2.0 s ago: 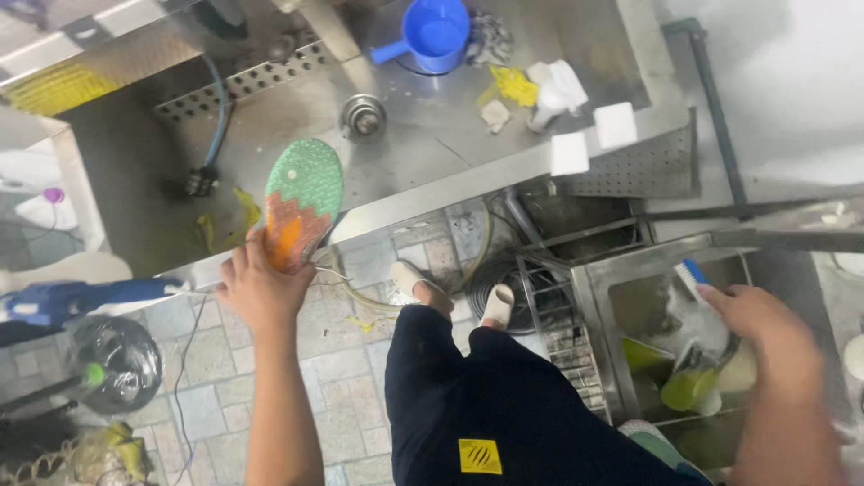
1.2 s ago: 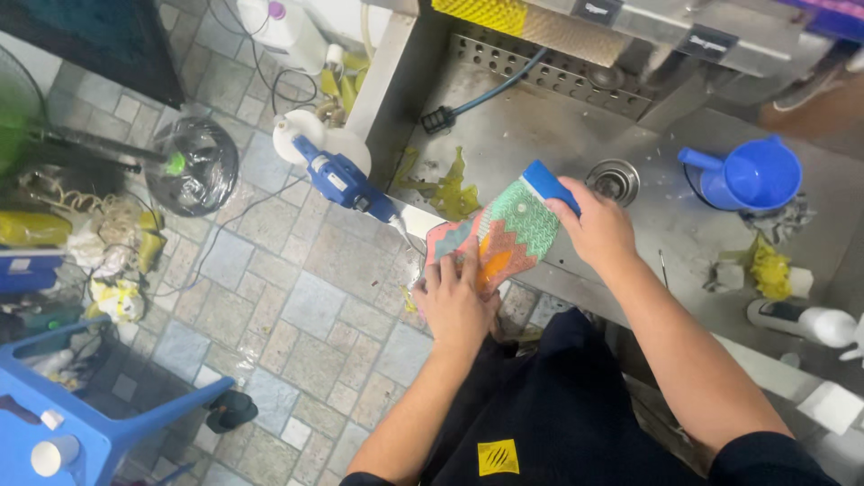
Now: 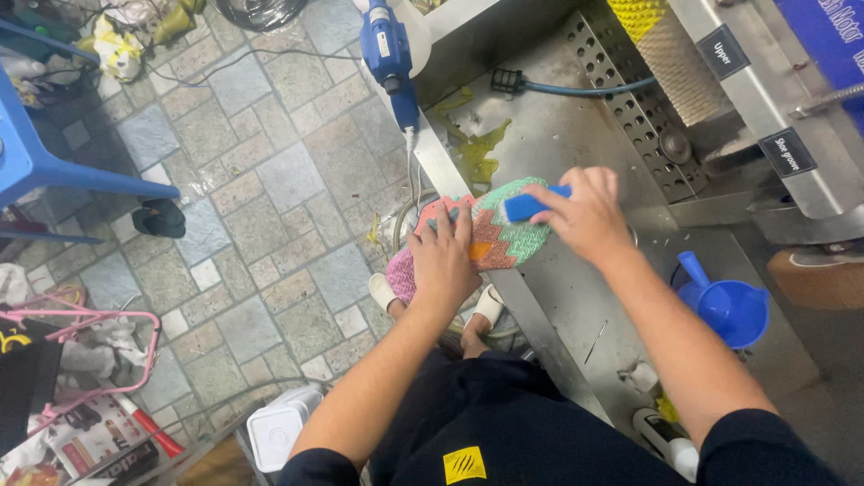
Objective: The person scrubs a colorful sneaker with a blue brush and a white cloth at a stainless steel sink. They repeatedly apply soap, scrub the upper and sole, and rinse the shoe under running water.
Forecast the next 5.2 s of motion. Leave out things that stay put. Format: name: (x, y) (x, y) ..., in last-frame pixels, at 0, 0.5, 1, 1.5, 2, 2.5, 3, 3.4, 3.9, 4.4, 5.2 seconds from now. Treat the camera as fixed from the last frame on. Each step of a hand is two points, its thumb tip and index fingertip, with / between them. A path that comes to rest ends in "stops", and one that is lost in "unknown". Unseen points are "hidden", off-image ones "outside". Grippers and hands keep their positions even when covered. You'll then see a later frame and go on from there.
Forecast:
multicolored sneaker: (466, 240) (465, 232) (471, 235) (472, 236) (474, 240) (483, 233) (484, 232) (481, 229) (488, 227) (476, 229) (475, 226)
blue scrub brush: (531, 204) (511, 194) (545, 171) (503, 233) (519, 224) (505, 238) (515, 227) (529, 230) (546, 190) (532, 194) (512, 194)
left hand: (467, 275)/(461, 202) (473, 262)/(461, 198) (471, 260)/(460, 205) (477, 257)/(462, 200) (476, 262)/(459, 207) (491, 283)/(472, 216) (493, 281)/(471, 218) (491, 278)/(465, 207) (501, 272)/(457, 203) (505, 263)/(448, 206) (507, 262)/(446, 202)
right hand: (530, 222)/(524, 189) (528, 205)/(521, 175) (529, 198)/(537, 173) (525, 239)/(526, 202) (518, 243)/(524, 208) (509, 247)/(512, 207) (513, 250)/(517, 216) (536, 246)/(548, 212) (541, 210)/(556, 178) (530, 211)/(543, 181) (521, 205)/(521, 165)

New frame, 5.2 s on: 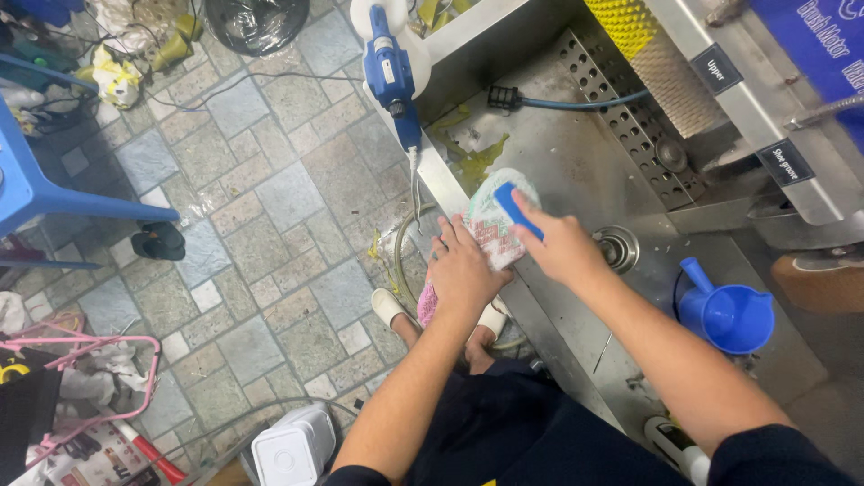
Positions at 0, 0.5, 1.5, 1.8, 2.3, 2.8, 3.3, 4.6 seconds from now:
blue scrub brush: (516, 209) (536, 241) (542, 227) (546, 209) (525, 216) (513, 227) (516, 179) (511, 164)
left hand: (509, 276)/(451, 217) (500, 283)/(457, 210) (494, 284)/(454, 207) (494, 284)/(454, 208) (495, 282)/(453, 206) (500, 276)/(448, 207) stops
right hand: (524, 221)/(525, 182) (543, 260)/(536, 220) (544, 249)/(526, 222) (542, 231)/(528, 212) (528, 238)/(536, 207) (516, 235)/(531, 206) (515, 193)/(530, 174) (507, 176)/(519, 154)

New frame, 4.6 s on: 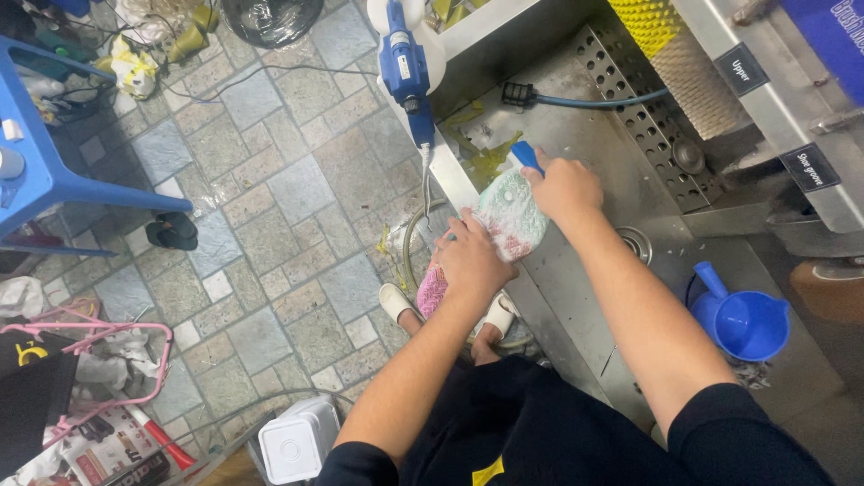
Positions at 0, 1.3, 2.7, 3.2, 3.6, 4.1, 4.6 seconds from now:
blue scrub brush: (527, 158) (535, 193) (530, 198) (529, 211) (532, 213) (499, 251) (511, 234)
left hand: (513, 271)/(459, 207) (515, 270)/(458, 206) (511, 269)/(462, 209) (485, 304)/(449, 251) (491, 295)/(459, 239) stops
right hand: (523, 170)/(535, 148) (532, 217)/(546, 184) (530, 219)/(535, 192) (524, 235)/(535, 205) (526, 240)/(532, 205) (518, 256)/(514, 225) (517, 246)/(503, 221)

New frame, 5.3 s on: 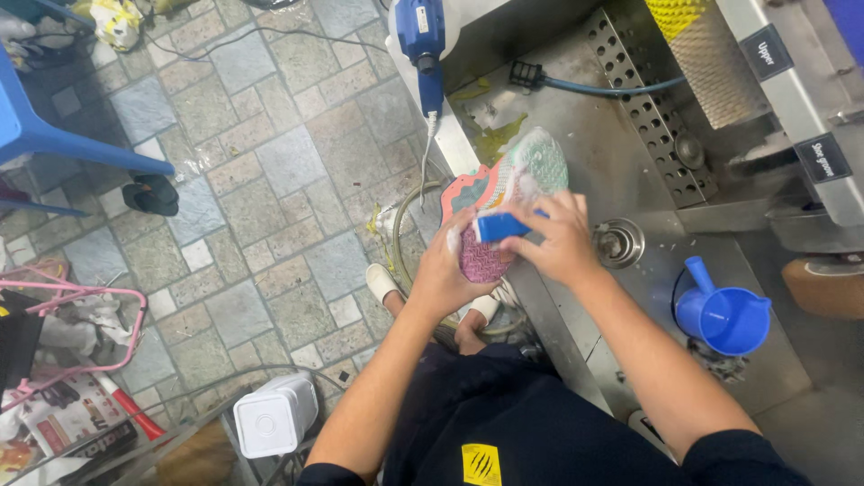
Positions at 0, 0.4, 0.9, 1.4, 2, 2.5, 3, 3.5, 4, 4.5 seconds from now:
multicolored sneaker: (502, 203) (505, 200) (509, 201) (509, 204) (508, 202) (518, 202) (530, 204) (528, 207) stops
blue scrub brush: (502, 225) (511, 226) (502, 249) (529, 202) (517, 214) (539, 255) (546, 252) (546, 223) (541, 209) (549, 215)
left hand: (500, 280)/(472, 211) (498, 280)/(474, 210) (504, 283)/(483, 206) (506, 287)/(496, 205) (510, 280)/(504, 195) (521, 275)/(514, 190) (528, 265)/(530, 186) (526, 259)/(534, 187) stops
right hand: (511, 247)/(520, 212) (526, 240)/(529, 205) (513, 256)/(516, 221) (517, 231)/(521, 197) (518, 241)/(509, 205) (537, 275)/(548, 240) (541, 270)/(556, 241) (540, 244)/(560, 221) (528, 235)/(554, 213) (537, 241)/(559, 218)

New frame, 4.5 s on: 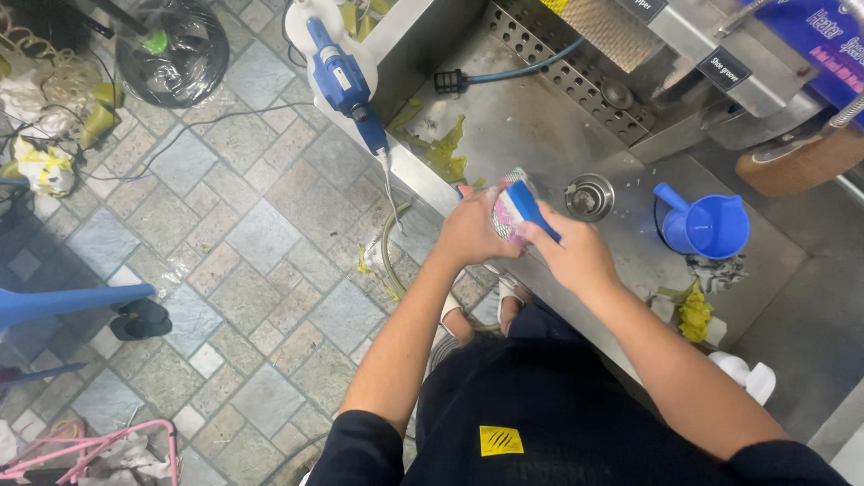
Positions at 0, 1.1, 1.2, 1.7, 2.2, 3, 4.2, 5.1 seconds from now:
multicolored sneaker: (506, 211) (514, 211) (517, 210) (523, 214) (521, 215) (522, 215) (522, 218) (525, 231)
blue scrub brush: (528, 208) (555, 220) (559, 221) (559, 228) (554, 228) (528, 208) (543, 237) (539, 219)
left hand: (521, 253)/(505, 190) (526, 256)/(514, 187) (528, 257)/(515, 185) (532, 257)/(522, 185) (529, 260)/(518, 187) (528, 259)/(520, 188) (526, 267)/(514, 196) (516, 278)/(513, 205)
right hand: (528, 233)/(537, 206) (554, 236)/(554, 203) (556, 241)/(551, 208) (560, 239)/(552, 210) (563, 240)/(554, 211) (534, 228)/(530, 199) (544, 253)/(537, 223) (540, 234)/(540, 208)

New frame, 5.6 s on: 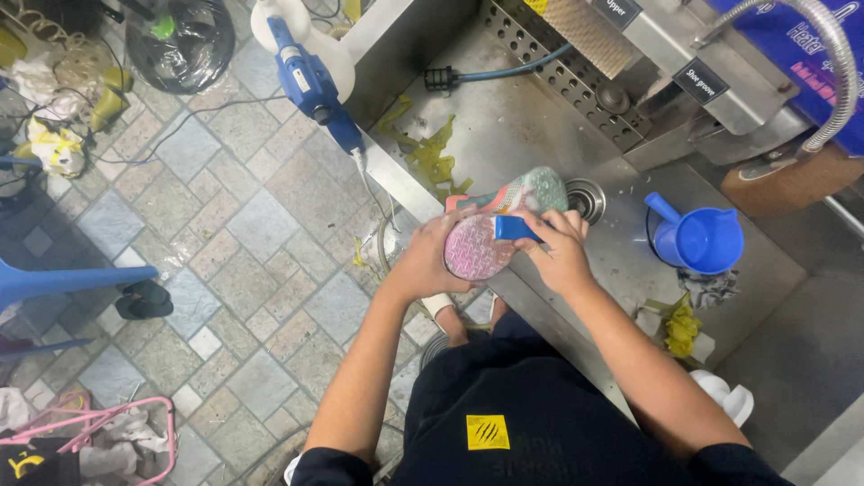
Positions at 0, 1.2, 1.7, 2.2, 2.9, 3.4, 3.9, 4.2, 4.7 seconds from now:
multicolored sneaker: (499, 224) (505, 233) (497, 234) (505, 230) (509, 227) (483, 235) (495, 228) (502, 233) (504, 233)
blue scrub brush: (514, 228) (549, 215) (516, 214) (553, 223) (522, 257) (538, 238) (543, 236) (527, 247) (510, 217)
left hand: (478, 287)/(471, 206) (481, 277)/(473, 218) (479, 277)/(472, 217) (481, 272)/(476, 215) (473, 238)/(475, 212) (479, 274)/(473, 200) (487, 264)/(480, 200) (487, 277)/(493, 199) (490, 279)/(486, 208)
right hand: (520, 240)/(527, 213) (542, 230)/(542, 201) (509, 232)/(506, 204) (543, 241)/(543, 213) (519, 274)/(517, 246) (538, 250)/(546, 226) (538, 250)/(548, 230) (525, 263)/(533, 235) (514, 232)/(522, 204)

